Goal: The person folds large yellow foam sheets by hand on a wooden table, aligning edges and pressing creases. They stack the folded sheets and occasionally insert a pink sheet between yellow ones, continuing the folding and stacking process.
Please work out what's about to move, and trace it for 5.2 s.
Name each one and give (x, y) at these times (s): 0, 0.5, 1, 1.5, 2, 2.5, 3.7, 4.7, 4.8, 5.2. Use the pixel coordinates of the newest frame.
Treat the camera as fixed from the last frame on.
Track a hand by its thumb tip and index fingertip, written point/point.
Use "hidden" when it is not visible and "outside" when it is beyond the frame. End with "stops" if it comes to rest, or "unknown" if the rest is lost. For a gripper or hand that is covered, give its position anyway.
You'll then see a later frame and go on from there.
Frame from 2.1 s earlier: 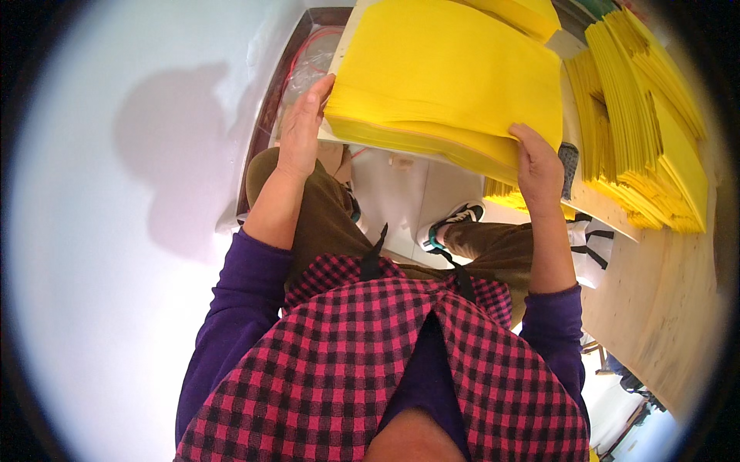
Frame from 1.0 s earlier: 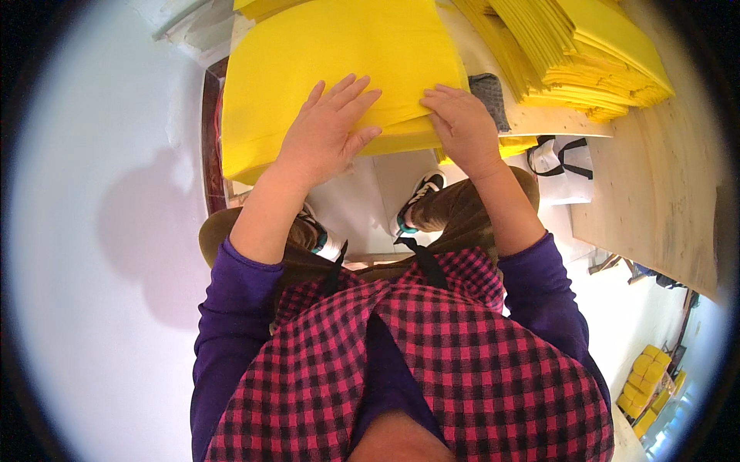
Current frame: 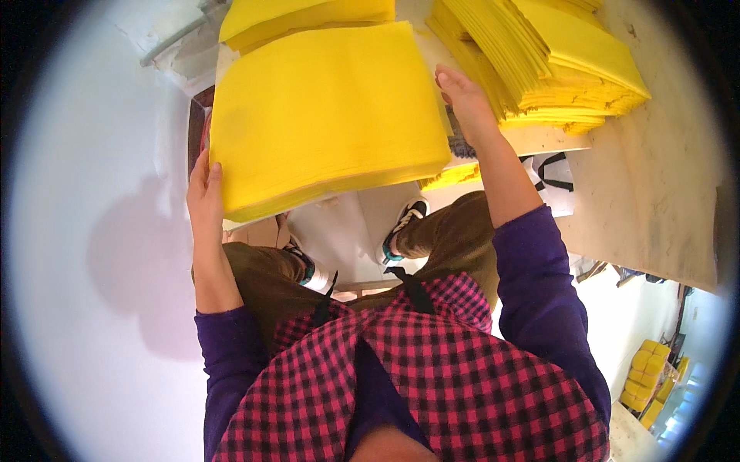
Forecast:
left hand: (215, 161)/(209, 151) (214, 169)/(206, 154) (210, 164)/(209, 151) (212, 164)/(209, 149) (214, 166)/(212, 152) (217, 171)/(216, 158) (219, 171)/(217, 158) (201, 172)/(197, 158) (212, 165)/(206, 148) (367, 142)/(375, 117)
right hand: (442, 73)/(437, 69) (426, 65)/(424, 56) (423, 64)/(421, 54) (435, 126)/(441, 96) (423, 120)/(422, 94) (417, 119)/(414, 94) (418, 116)/(415, 104) (449, 150)/(452, 128) (443, 157)/(448, 131) (436, 161)/(435, 134)

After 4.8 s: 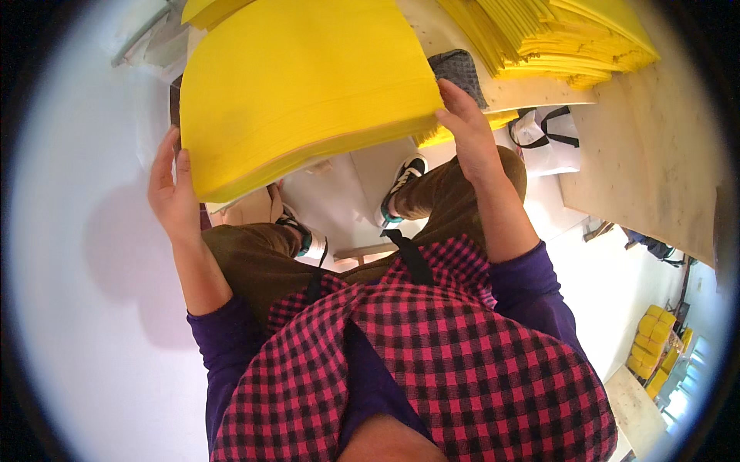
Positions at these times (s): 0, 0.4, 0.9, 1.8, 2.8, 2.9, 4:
bunch of yellow foam sheets: (305, 79) (313, 67) (321, 66) (313, 68) stops
left hand: (183, 150)/(176, 133) (345, 100)/(352, 71) (369, 102)/(372, 78) unknown
right hand: (436, 109)/(440, 82) (428, 115)/(425, 86) (429, 112)/(422, 86) (426, 105)/(420, 84) (423, 96)/(423, 78) (423, 95)/(422, 77) (424, 100)/(430, 77)

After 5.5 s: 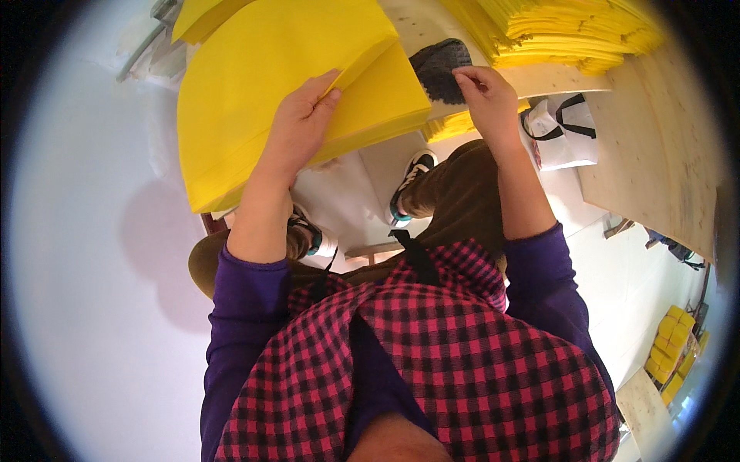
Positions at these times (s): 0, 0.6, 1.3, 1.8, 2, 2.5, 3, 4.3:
bunch of yellow foam sheets: (284, 75) (282, 72) (277, 77) (277, 77) (275, 76) (270, 85) (261, 73) (254, 81)
dark grey patterned cloth: (439, 69) (439, 67) hidden hidden hidden hidden hidden (351, 98)
left hand: (338, 93)/(338, 78) (339, 93)/(339, 79) (346, 98)/(348, 75) (281, 146)/(287, 109) (247, 168)/(251, 133) (197, 192)/(200, 164) (189, 150)/(190, 141) (206, 160)/(199, 142)
right hand: (457, 78)/(457, 68) (449, 78)/(448, 65) (396, 67)/(372, 44) (401, 80)/(383, 59) (407, 77)/(385, 58) (407, 71)/(388, 60) (402, 56)/(398, 47) (397, 53)/(394, 48)

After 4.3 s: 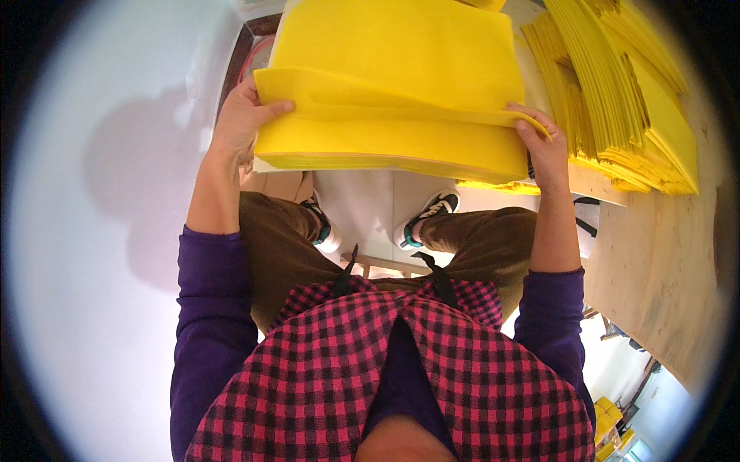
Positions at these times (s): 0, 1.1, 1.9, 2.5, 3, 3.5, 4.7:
bunch of yellow foam sheets: (393, 60) (394, 59) (390, 57) (401, 62) (404, 59) (408, 60) (410, 58)
dark grey patterned cloth: (532, 165) (532, 165) (532, 165) (532, 165) (539, 151) (542, 159) (542, 159)
left hand: (293, 103)/(292, 80) (259, 75)/(283, 71) (283, 84)/(293, 78) (278, 82)/(288, 75) stops
right hand: (517, 117)/(513, 109) (501, 141)/(512, 113) (419, 125)/(425, 100) (557, 131)/(557, 134) (532, 152)/(542, 144) (530, 122)/(538, 126) (537, 128)/(555, 126)

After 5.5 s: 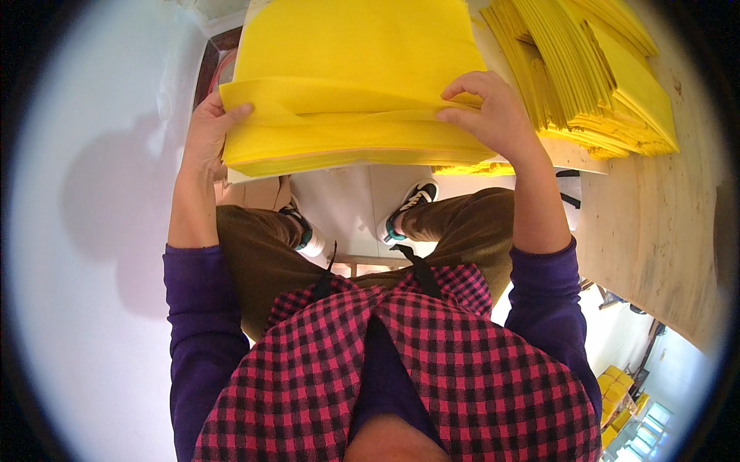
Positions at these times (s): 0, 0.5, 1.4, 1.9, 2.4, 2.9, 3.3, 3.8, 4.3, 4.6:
left hand: (250, 104)/(251, 89) (249, 105)/(251, 88) (236, 121)/(244, 87) (242, 111)/(250, 96) (234, 119)/(247, 106) (234, 117)/(240, 101) (222, 101)/(224, 90) (221, 88)/(225, 78) (223, 91)/(230, 90) (226, 88)/(229, 96)
right hand: (443, 110)/(456, 96) (454, 108)/(453, 95) (452, 79)/(450, 68) (495, 121)/(485, 92) (478, 119)/(474, 96) (481, 102)/(473, 91) (481, 93)/(480, 84) (480, 78)/(477, 72) (479, 80)/(478, 77) (484, 82)/(485, 88)

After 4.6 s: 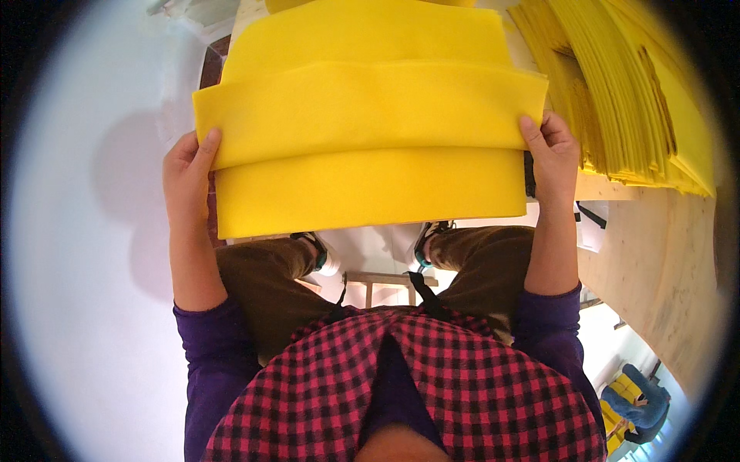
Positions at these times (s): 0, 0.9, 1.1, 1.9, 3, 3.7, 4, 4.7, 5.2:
bunch of yellow foam sheets: (368, 83) (372, 84) (373, 84) (374, 74) (371, 72) (374, 69) stops
left hand: (215, 130)/(221, 136) (224, 143)/(216, 163) (226, 142)/(218, 160) (243, 127)/(233, 144) (342, 114)/(310, 76) unknown
right hand: (520, 115)/(520, 120) (506, 128)/(520, 140) (506, 125)/(517, 125) (363, 134)/(402, 78) (444, 124)/(483, 88) (352, 138)/(383, 85) (447, 136)/(480, 97) (531, 145)/(503, 144) (526, 102)/(508, 103)

